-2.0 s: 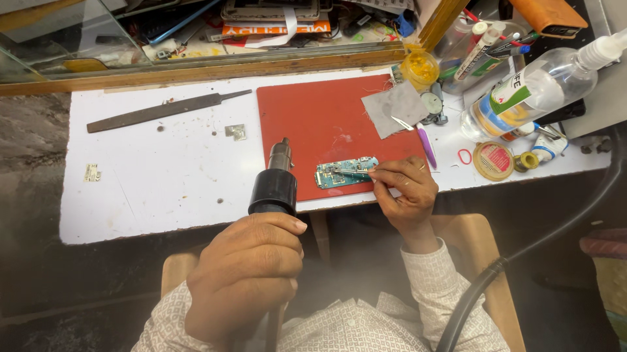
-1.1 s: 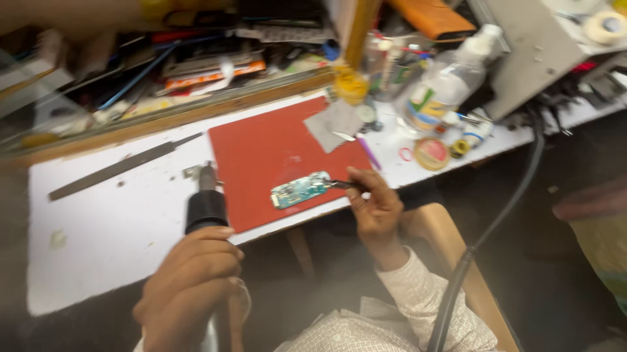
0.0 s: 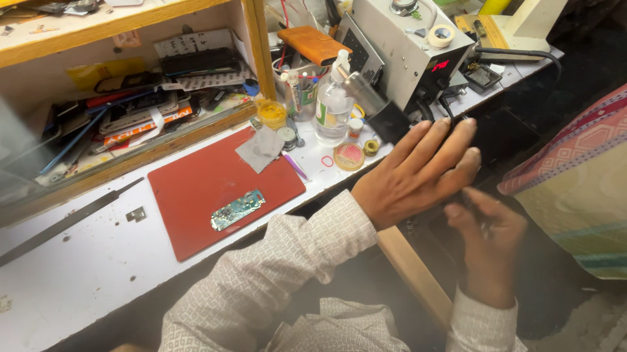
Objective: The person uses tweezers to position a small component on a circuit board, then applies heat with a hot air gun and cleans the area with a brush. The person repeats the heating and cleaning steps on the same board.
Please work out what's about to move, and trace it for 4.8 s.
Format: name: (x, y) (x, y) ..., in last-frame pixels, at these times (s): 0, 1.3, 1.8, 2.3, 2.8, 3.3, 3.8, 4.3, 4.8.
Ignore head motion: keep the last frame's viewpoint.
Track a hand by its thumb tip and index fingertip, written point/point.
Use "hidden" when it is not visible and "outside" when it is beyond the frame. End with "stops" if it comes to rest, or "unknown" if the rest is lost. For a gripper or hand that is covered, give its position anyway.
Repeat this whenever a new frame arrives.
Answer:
metal tweezers: hidden hidden hidden hidden (293, 274) (251, 216) (238, 222) (236, 223) (256, 221)
blue-green phone circuit board: (237, 210) (237, 210) (237, 210) (237, 210) (237, 210) (237, 210) (228, 213) (223, 214) (219, 209)
left hand: (447, 174)/(463, 154) (213, 309)/(199, 297) (236, 312)/(229, 297) (242, 314)/(226, 302) (248, 304)/(236, 282) (251, 306)/(235, 280) stops

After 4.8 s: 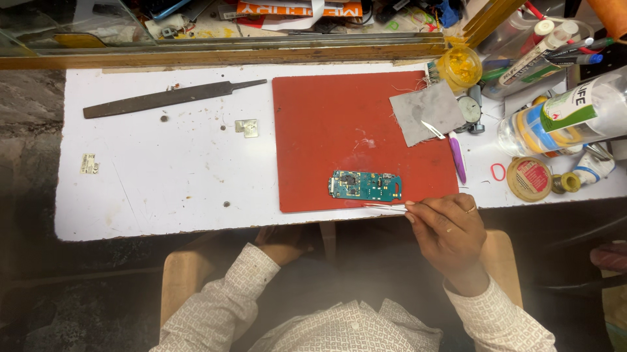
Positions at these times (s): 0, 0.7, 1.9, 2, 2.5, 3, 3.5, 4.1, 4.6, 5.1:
metal tweezers: (392, 207) (409, 200) (491, 149) (491, 149) (494, 158) (498, 165) stops
left hand: (312, 252)/(303, 215) (312, 251)/(301, 214) (311, 250)/(302, 215) (311, 250)/(301, 215) (312, 250)/(300, 218) (312, 249)/(300, 219) (305, 246)/(290, 232) (287, 250)/(272, 210) stops
right hand: (407, 208)/(411, 200) (425, 200)/(429, 196) (496, 167)/(500, 160) (493, 165)/(497, 160) (491, 169)/(498, 163) (450, 193)/(453, 191) (380, 268)/(385, 263) (390, 269)/(400, 265) stops

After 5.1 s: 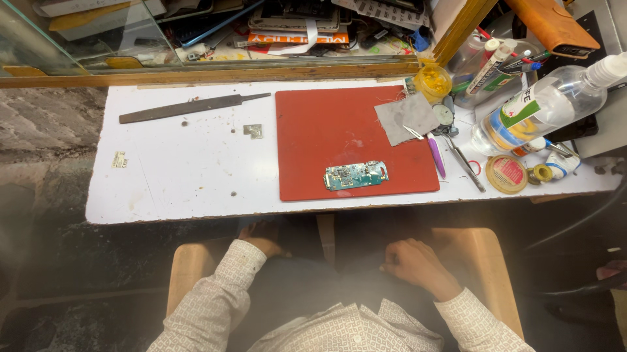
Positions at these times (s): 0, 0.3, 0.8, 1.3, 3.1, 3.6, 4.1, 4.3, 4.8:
dark-handled soldering iron: hidden hidden hidden hidden hidden hidden (605, 212) (492, 212) (446, 208)
left hand: (291, 257)/(276, 221) (292, 257)/(277, 220) (292, 257)/(278, 224) (196, 100)/(191, 100) (191, 104)/(183, 106) (195, 105)/(185, 106) (275, 142)/(267, 140) (309, 172)/(301, 171) (310, 181)/(310, 173)

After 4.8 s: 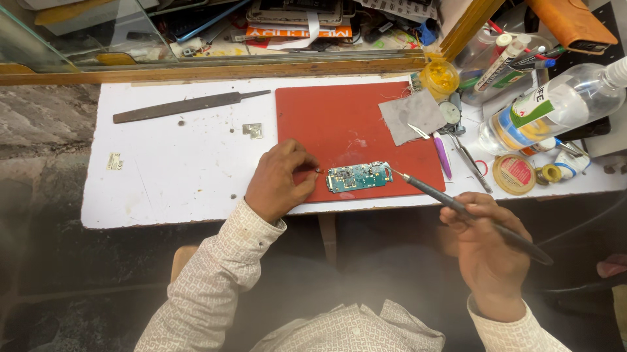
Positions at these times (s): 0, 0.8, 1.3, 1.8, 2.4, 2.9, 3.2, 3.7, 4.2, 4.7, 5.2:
dark-handled soldering iron: (453, 203) (434, 183) (414, 185) (415, 193) (411, 192) (408, 189) (407, 189) stops
small piece of solder wire: (318, 171) (324, 170) (327, 170) stops
right hand: (482, 224)/(473, 208) (442, 182)/(439, 176) (396, 185)/(403, 173) (390, 189)/(401, 180) (390, 180)/(391, 174) (381, 176)/(376, 172) (379, 177)/(375, 173) (378, 177)/(373, 173) stops

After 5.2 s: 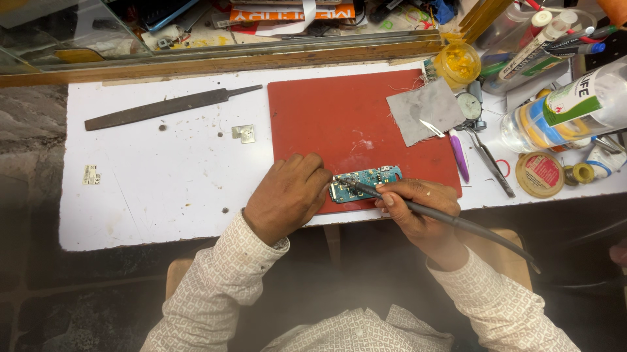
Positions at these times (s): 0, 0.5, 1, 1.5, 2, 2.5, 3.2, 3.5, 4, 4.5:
dark-handled soldering iron: (419, 208) (419, 208) (420, 209) (420, 210) (421, 209) (420, 210) (423, 212) (422, 212) (426, 212) (388, 214)
left hand: (325, 187)/(325, 180) (325, 188)/(326, 179) (326, 187)/(326, 180) (325, 187)/(325, 180) (326, 187)/(326, 180) (321, 176)/(317, 174) (327, 180)/(313, 173) (329, 180)/(313, 172) (331, 182)/(317, 173) (255, 192)/(243, 189)
right hand: (385, 193)/(383, 186) (386, 193)/(384, 186) (386, 194)/(385, 187) (386, 194)/(385, 187) (386, 194)/(385, 187) (384, 194)/(383, 187) (384, 193)/(384, 188) (384, 193)/(383, 188) (387, 195)/(386, 189) (331, 202)/(330, 196)

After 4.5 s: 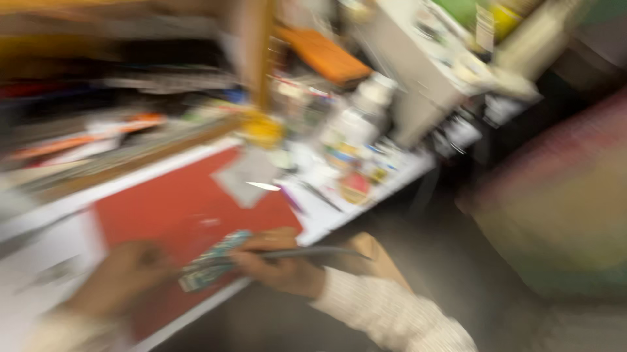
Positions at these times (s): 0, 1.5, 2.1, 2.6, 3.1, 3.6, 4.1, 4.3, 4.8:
dark-handled soldering iron: (289, 253) (333, 237) stops
left hand: (176, 265)/(164, 266) (251, 236)/(236, 232) stops
right hand: (234, 257)/(233, 251) (300, 233)/(297, 228) stops

